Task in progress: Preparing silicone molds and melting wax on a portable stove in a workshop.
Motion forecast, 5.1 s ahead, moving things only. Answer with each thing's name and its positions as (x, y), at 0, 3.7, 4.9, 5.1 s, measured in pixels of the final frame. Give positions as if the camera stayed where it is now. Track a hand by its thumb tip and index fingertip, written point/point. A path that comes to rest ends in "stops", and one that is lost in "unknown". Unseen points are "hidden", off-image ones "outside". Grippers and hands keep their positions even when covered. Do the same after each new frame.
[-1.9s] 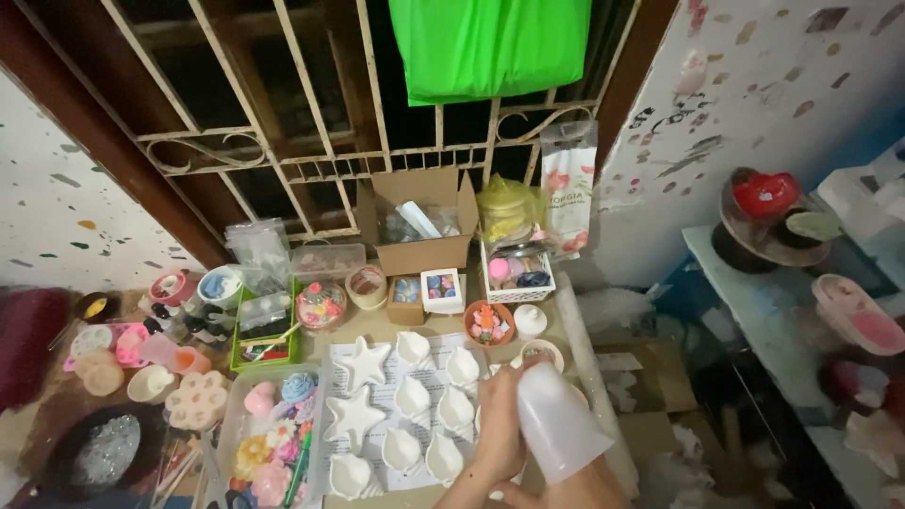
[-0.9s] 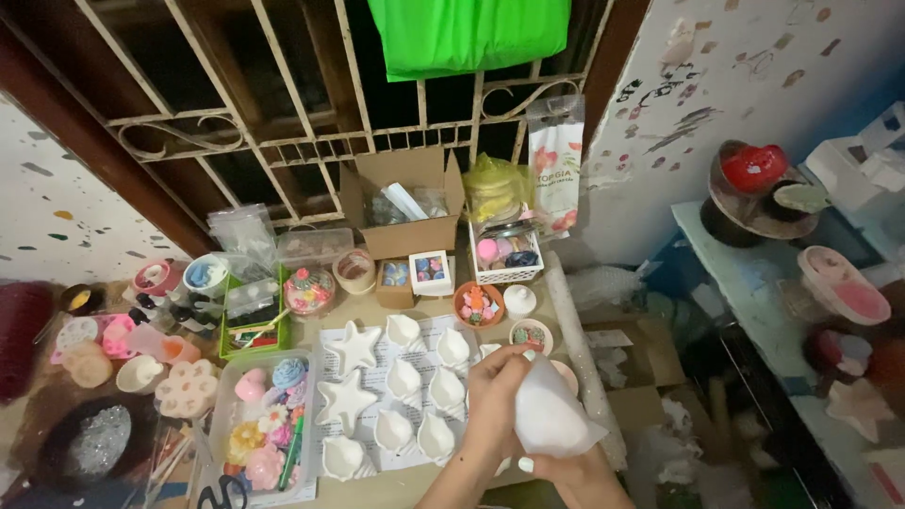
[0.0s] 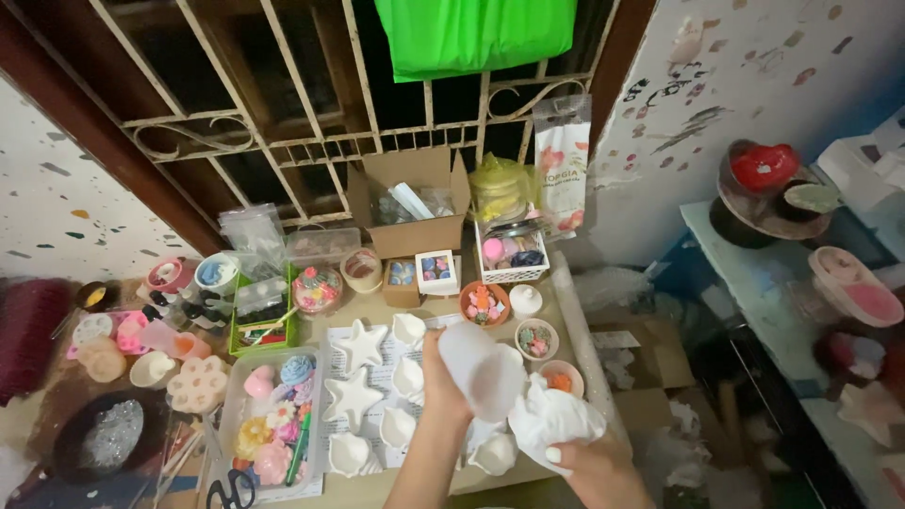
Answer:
translucent silicone measuring cup: (481, 370) (485, 371) (565, 409) (545, 377)
left hand: (443, 331)/(470, 331) (448, 338)/(442, 320) (545, 364)/(557, 341) (522, 334)/(533, 318)
right hand: (558, 444)/(541, 396) (483, 450)/(475, 438) (541, 475)/(545, 409) (551, 471)/(540, 409)

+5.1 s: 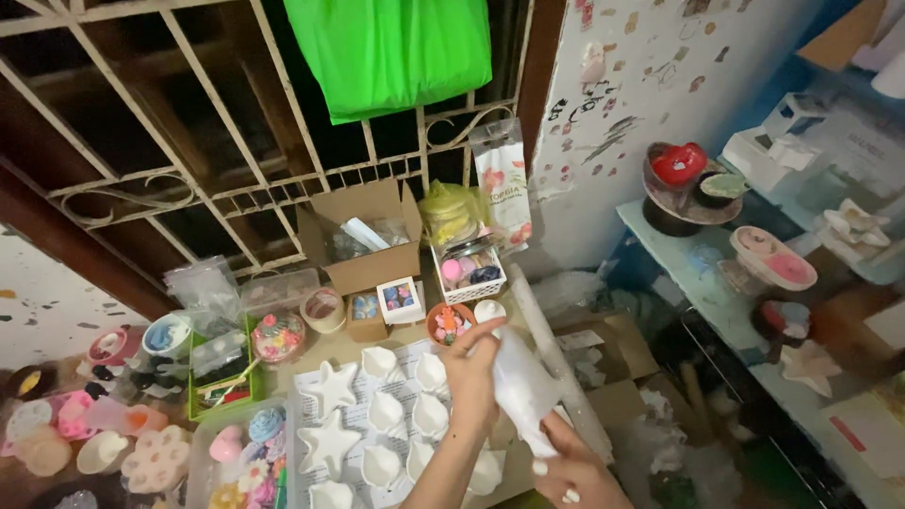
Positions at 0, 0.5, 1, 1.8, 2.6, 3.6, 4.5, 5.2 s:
translucent silicone measuring cup: (520, 379) (469, 353) (525, 380) (520, 373) (350, 407) outside outside (147, 441)
crumpled white tissue: (534, 424) (559, 408) (658, 416) (533, 414) (545, 357) hidden hidden hidden
left hand: (493, 342)/(501, 325) (431, 319)/(463, 309) (471, 327)/(527, 322) (496, 349)/(485, 327) (336, 398)/(366, 367) outside outside outside
right hand: (540, 468)/(521, 411) (589, 440)/(569, 402) (670, 443)/(666, 412) (542, 430)/(531, 407) (535, 359)/(517, 345) outside (110, 476)/(128, 477) (231, 430)/(246, 435)

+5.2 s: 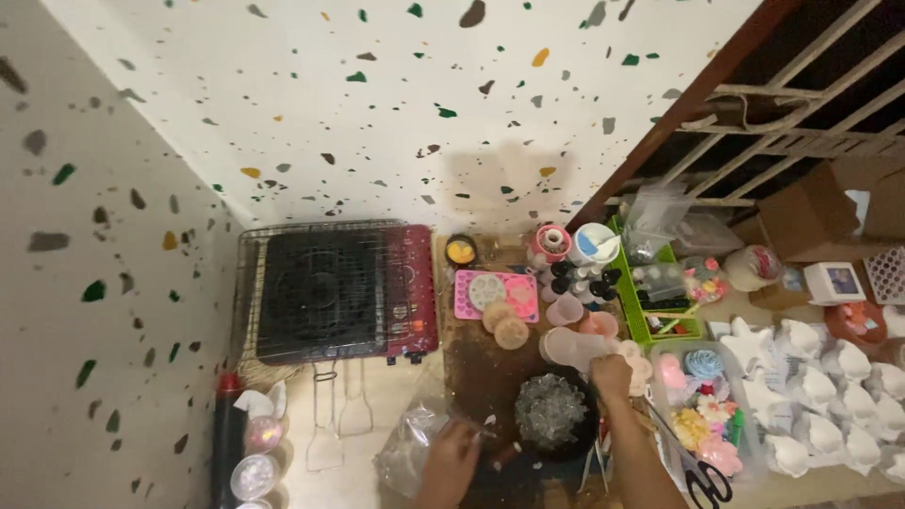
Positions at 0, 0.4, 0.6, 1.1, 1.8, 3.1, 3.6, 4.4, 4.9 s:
translucent silicone measuring cup: (573, 349) (574, 343) (577, 331) (481, 383) (462, 386) stops
small black pan of clear wax chunks: (553, 413) (553, 413) (553, 413) (553, 413) (553, 413) (553, 413) (561, 425) (362, 289) (320, 277)
clear plastic bag of wax: (413, 448) (413, 448) (413, 448) (413, 448) (417, 432) (343, 463) stops
left hand: (474, 438)/(474, 429) (544, 337)/(539, 330) (545, 333)/(541, 332) (451, 391)/(463, 389) (431, 444)/(388, 407) (389, 355)/(392, 357) (394, 364)/(404, 371) (360, 412)/(331, 397) (356, 414)/(339, 399)
right hand: (597, 355)/(601, 363) (565, 365)/(565, 373) (564, 363)/(567, 371) (487, 396)/(488, 407) (455, 447)/(460, 457) (505, 473)/(502, 482) (507, 458)/(503, 471) (389, 364)/(394, 369) (332, 346)/(338, 352)

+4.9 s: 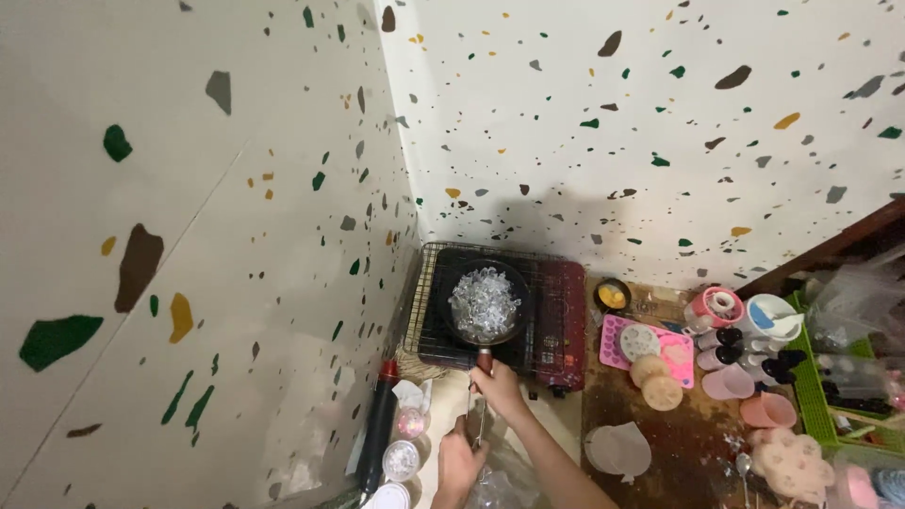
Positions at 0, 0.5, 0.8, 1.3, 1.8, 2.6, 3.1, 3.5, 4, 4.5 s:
crumpled white tissue: hidden (551, 428) (557, 413) (551, 414) (545, 415) (549, 413) (547, 410) (523, 451) outside (530, 467)
left hand: (484, 443)/(469, 422) (487, 434)/(473, 412) (491, 437)/(473, 416) (495, 377)/(491, 378) (479, 351)/(480, 363) (476, 364)/(469, 379) (459, 422)/(459, 425) (498, 462)/(497, 445) outside/(567, 498) (530, 447)/(528, 450)
right hand: (474, 369)/(477, 377) (552, 401)/(547, 402) (564, 383)/(554, 386) (552, 394)/(569, 391) (557, 391)/(553, 388) (562, 385)/(548, 391) (559, 383)/(547, 388) (530, 451)/(523, 440) (570, 497)/(557, 500) outside

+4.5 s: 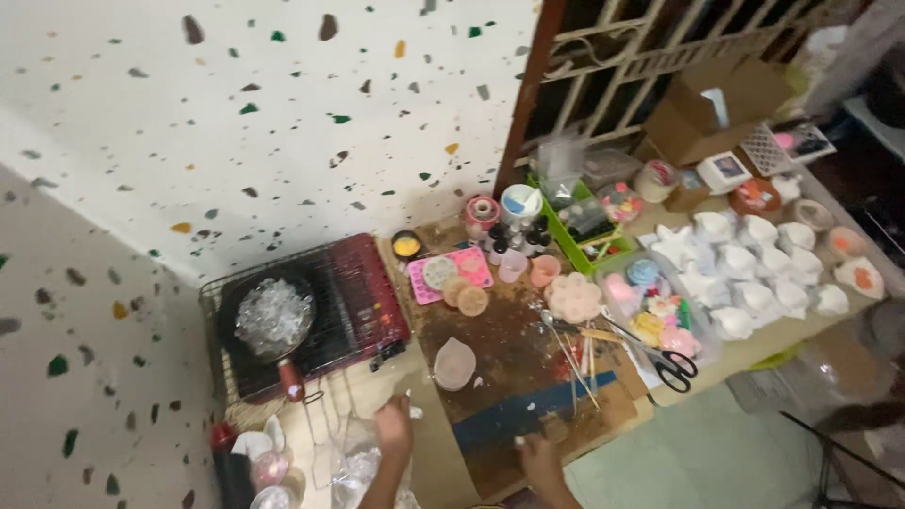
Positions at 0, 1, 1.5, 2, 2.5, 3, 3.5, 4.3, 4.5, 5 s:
crumpled white tissue: (413, 410) (401, 441) (477, 385) (584, 354) (683, 376) (758, 436) (888, 462) outside outside outside
long metal spoon: (567, 355) (565, 340) (613, 351) (604, 402) (750, 449) outside outside outside outside outside
left hand: (404, 395)/(405, 399) (399, 436)/(398, 435) (464, 380)/(455, 371) (568, 354)/(559, 350) (679, 396)/(662, 362) (755, 442)/(764, 410) (881, 459)/(899, 434) outside outside outside
right hand: (520, 445)/(520, 443) (573, 369)/(575, 355) (600, 384)/(601, 376) (582, 456)/(578, 445) (656, 485)/(645, 486) outside outside outside outside outside

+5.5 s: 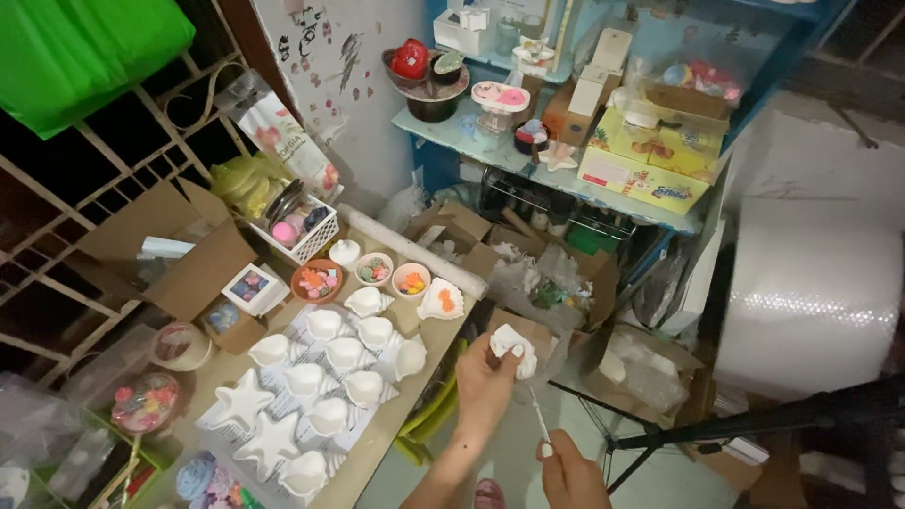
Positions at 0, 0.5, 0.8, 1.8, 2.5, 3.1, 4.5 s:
crumpled white tissue: (512, 349) (503, 360) (448, 321) (539, 360) (528, 358) (552, 371) (606, 287)
long metal spoon: (534, 402) (536, 410) (549, 412) (538, 382) (536, 393) (545, 374) (603, 263)
left hand: (519, 351)/(517, 347) (500, 361)/(497, 340) (457, 336)/(457, 318) (516, 364)/(513, 345) (520, 355)/(529, 344) (537, 370)/(540, 355) (593, 276)/(595, 278)
right hand: (551, 453)/(544, 456) (570, 464)/(560, 460) (579, 464)/(577, 482) (544, 424)/(534, 437) (546, 432)/(542, 433) (556, 415)/(545, 413) (591, 326)/(586, 330)

